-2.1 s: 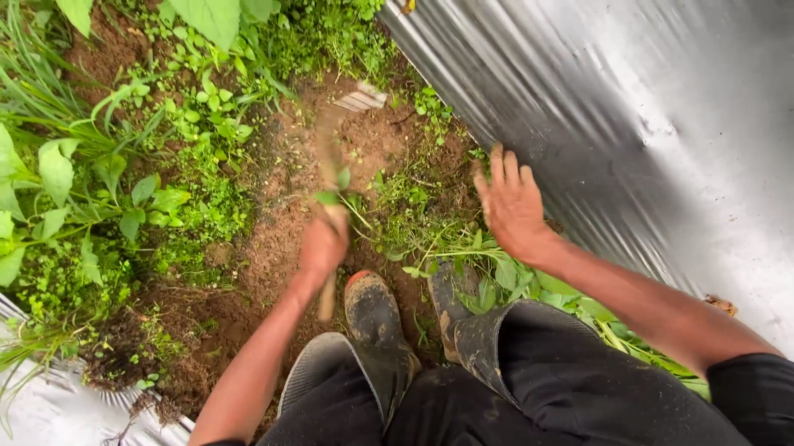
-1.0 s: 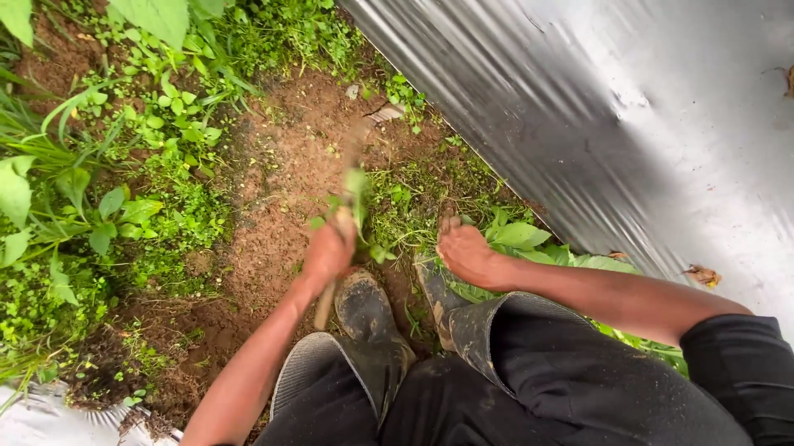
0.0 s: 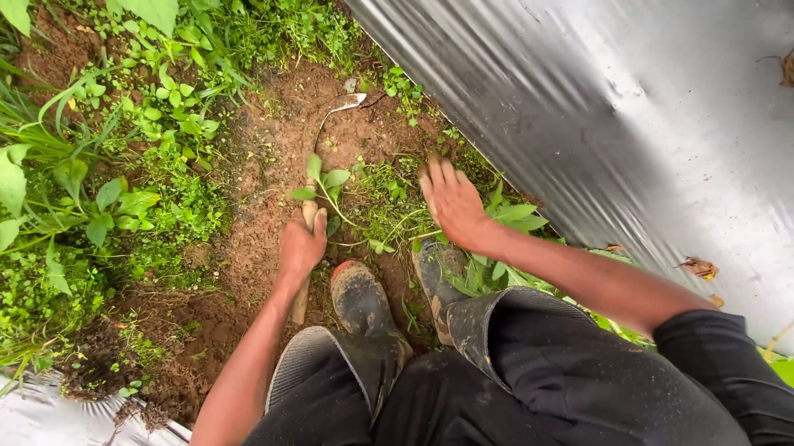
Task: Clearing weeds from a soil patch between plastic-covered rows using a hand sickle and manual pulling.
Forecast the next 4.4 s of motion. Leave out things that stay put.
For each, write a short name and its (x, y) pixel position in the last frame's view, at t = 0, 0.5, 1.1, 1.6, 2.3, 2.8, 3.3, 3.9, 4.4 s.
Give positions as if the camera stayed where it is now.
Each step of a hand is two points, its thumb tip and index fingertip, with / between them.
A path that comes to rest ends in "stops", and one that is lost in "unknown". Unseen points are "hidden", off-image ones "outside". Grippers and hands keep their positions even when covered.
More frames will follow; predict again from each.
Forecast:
hand sickle with wooden handle: (310, 198) (332, 207) (338, 203) (336, 202) (269, 194) (282, 198) (280, 198) stops
left hand: (323, 218)/(321, 229) (344, 230)/(327, 231) (353, 229)/(337, 237) (351, 227)/(337, 234) (292, 213)/(294, 217) (303, 218)/(303, 215) (303, 217)/(300, 214) (306, 218)/(307, 230) (303, 223)/(306, 233)
right hand: (448, 212)/(428, 180) (443, 222)/(474, 208) (472, 179)/(472, 173) (452, 146)/(451, 139) (444, 140)/(438, 132) (407, 121)/(403, 129) (357, 61)/(308, 23) (307, 43)/(288, 31) (314, 56)/(322, 44)

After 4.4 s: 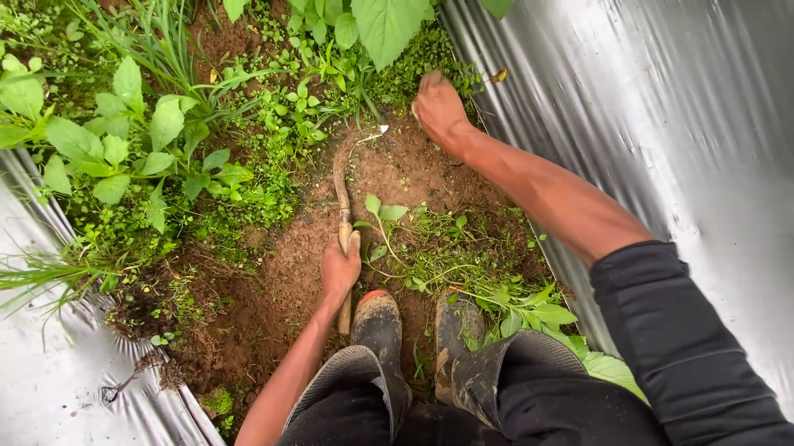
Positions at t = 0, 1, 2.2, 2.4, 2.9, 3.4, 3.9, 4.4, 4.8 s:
hand sickle with wooden handle: (345, 216) (335, 177) (339, 137) (368, 187) (369, 172) (364, 185) (373, 172) (353, 144) (337, 177)
left hand: (361, 240)/(356, 250) (349, 199)/(348, 206) (353, 161)/(352, 166) (374, 206)/(370, 212) (368, 182)/(374, 194) (364, 206)/(361, 216) (376, 188)/(376, 197) (362, 161)/(366, 167) (345, 197)/(345, 209)
right hand: (429, 111)/(438, 104) (437, 216)/(440, 219) (440, 223)/(442, 230) (446, 197)/(445, 213) (539, 56)/(546, 55) (534, 58)/(544, 60) (534, 57)/(544, 61) (536, 58)/(543, 66) (533, 59)/(542, 67)

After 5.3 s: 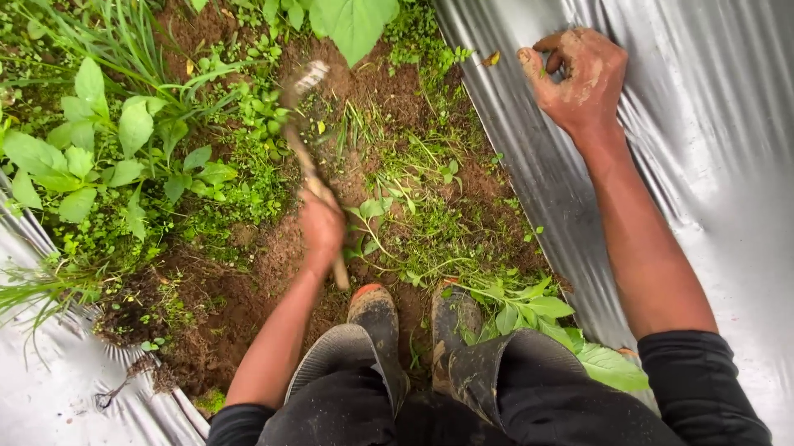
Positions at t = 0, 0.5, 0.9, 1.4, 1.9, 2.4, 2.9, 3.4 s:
hand sickle with wooden handle: (310, 176) (349, 198) (361, 204) (375, 207) (309, 199) (291, 193) (316, 207) (357, 165)
left hand: (323, 196)/(327, 203) (346, 218)/(344, 220) (355, 217)/(358, 225) (370, 226)/(369, 236) (329, 218)/(325, 224) (315, 210)/(314, 218) (335, 226)/(330, 233) (360, 187)/(363, 191)
right hand: (522, 47)/(535, 55) (521, 52)/(539, 57) (521, 52)/(538, 61) (518, 52)/(534, 59) (444, 119)/(461, 129) (434, 221)/(438, 210) (436, 234)/(447, 230) (454, 231)/(448, 229)

